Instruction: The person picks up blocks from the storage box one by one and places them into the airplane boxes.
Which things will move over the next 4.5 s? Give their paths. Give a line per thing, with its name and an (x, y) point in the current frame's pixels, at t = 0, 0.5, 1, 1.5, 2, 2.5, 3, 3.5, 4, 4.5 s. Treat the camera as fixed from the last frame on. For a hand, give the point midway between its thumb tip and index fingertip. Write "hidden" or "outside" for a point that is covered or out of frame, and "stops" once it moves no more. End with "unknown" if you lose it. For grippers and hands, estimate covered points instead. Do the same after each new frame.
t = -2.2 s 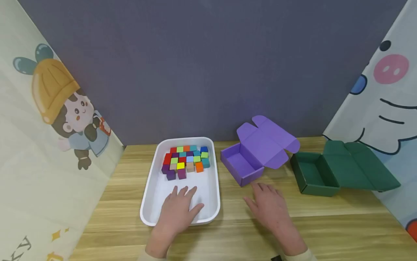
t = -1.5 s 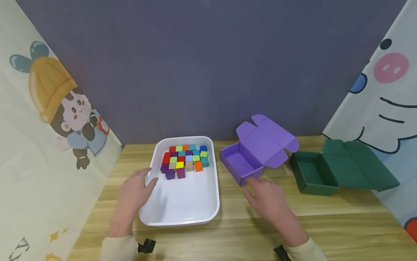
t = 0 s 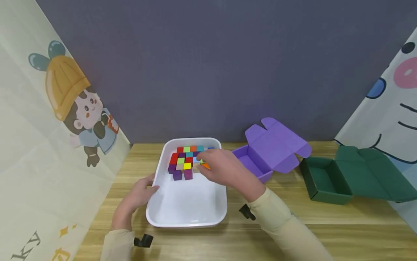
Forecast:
red cube block: (173, 161) (173, 161) (173, 161) (173, 160) hidden hidden hidden hidden (189, 146) (216, 143)
right hand: (199, 167) (180, 157) (172, 157) (171, 160) (169, 163) (170, 164) (171, 164) (172, 160) (189, 149) (216, 148)

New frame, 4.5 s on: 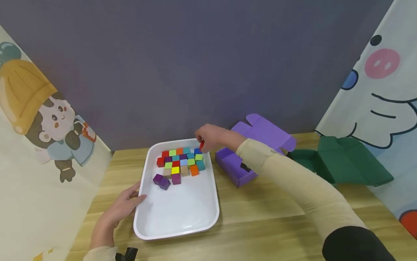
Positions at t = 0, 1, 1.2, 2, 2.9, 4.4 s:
red cube block: (202, 144) (222, 154) (223, 156) (222, 159) stops
right hand: (203, 149) (225, 156) (226, 156) (224, 161) (220, 160) (223, 158)

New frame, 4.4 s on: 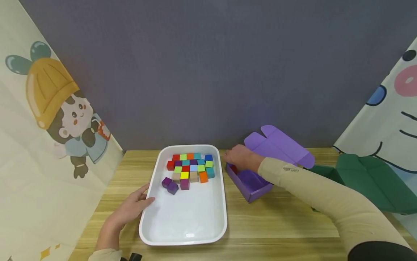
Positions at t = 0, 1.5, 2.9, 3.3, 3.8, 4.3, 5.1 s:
right hand: (234, 166) (217, 184) (168, 171) (168, 170) (168, 170) (168, 168) (187, 164)

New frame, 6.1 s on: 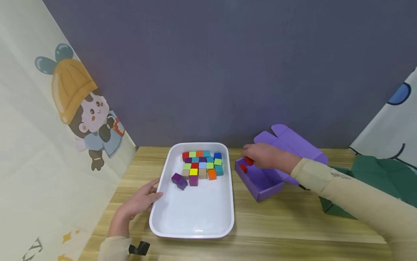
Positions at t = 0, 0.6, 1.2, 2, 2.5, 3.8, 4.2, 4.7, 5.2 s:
right hand: (252, 161) (249, 164) (248, 162) (250, 160) (252, 162) (253, 164) (254, 161) (248, 154) (221, 154)

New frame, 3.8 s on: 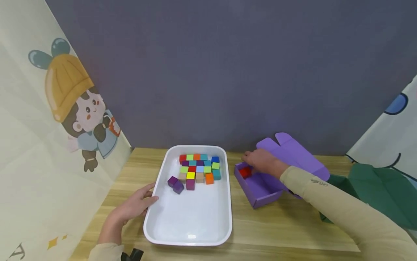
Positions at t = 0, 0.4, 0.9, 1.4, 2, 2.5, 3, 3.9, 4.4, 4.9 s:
red cube block: (182, 158) (182, 158) (182, 158) (182, 158) (182, 158) hidden hidden (197, 151) (229, 156) (249, 159)
right hand: (251, 169) (252, 165) (247, 158) (220, 157) (187, 157) (178, 159) (180, 163) (197, 158) (229, 161) (252, 162)

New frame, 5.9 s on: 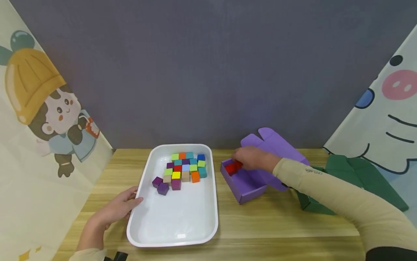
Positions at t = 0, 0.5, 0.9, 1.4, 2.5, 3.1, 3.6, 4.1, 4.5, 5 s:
right hand: (242, 165) (243, 165) (245, 164) (242, 167) (245, 164) (244, 165) (236, 157) (209, 152) (191, 144) (173, 151)

